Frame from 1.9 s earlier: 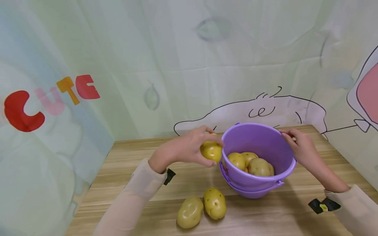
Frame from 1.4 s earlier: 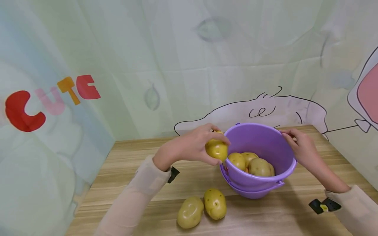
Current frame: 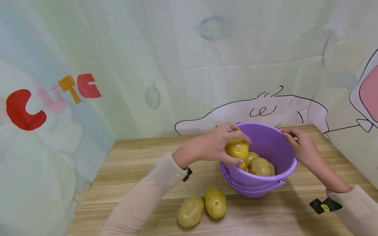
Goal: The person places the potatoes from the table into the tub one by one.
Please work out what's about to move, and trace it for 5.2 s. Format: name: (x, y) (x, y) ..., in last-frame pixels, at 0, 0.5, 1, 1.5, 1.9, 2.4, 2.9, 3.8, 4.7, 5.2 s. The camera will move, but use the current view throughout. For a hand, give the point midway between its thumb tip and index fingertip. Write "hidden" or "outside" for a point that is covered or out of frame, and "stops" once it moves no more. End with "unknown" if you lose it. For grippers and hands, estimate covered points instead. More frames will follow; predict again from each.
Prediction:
yellow potato: (237, 149) (242, 151) (253, 167) stops
left hand: (237, 153) (242, 157) (245, 153) (242, 153) (236, 152) (226, 155) (216, 157) (203, 166) (196, 187) (194, 194)

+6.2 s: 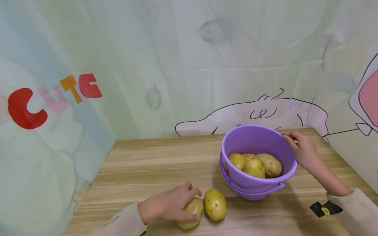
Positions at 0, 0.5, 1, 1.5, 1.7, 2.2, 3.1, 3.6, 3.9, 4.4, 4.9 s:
pale tan potato: (191, 213) (191, 213) (191, 214) (191, 212) (191, 209) (192, 203) (197, 182) (203, 173) (206, 167) (212, 160) (224, 153)
left hand: (193, 205) (193, 207) (193, 209) (193, 207) (194, 205) (196, 197) (199, 175) (205, 167) (208, 161) (212, 153) (222, 144)

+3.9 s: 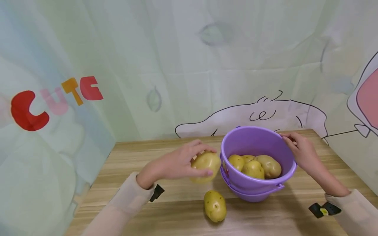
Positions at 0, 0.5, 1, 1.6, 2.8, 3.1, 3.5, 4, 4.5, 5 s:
pale tan potato: (206, 167) (212, 160) (223, 154) (234, 148) (247, 149) stops
left hand: (207, 162) (212, 154) (221, 145) (232, 140) (237, 142) (234, 143) (227, 144) (218, 147) (213, 158) (208, 168)

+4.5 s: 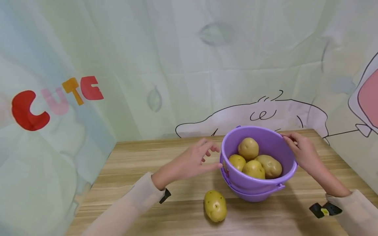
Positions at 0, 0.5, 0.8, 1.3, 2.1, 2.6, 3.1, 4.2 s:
left hand: (213, 158) (208, 168) (209, 177) (212, 192) (217, 207) (215, 210) (216, 209) (214, 206)

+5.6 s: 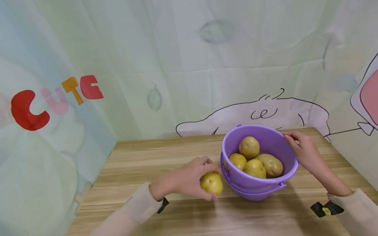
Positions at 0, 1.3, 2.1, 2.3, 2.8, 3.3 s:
yellow potato with dark spots: (211, 183) (218, 159) (230, 150) (231, 150) (236, 152) (236, 157)
left hand: (211, 186) (218, 160) (229, 151) (231, 150) (235, 150) (231, 149)

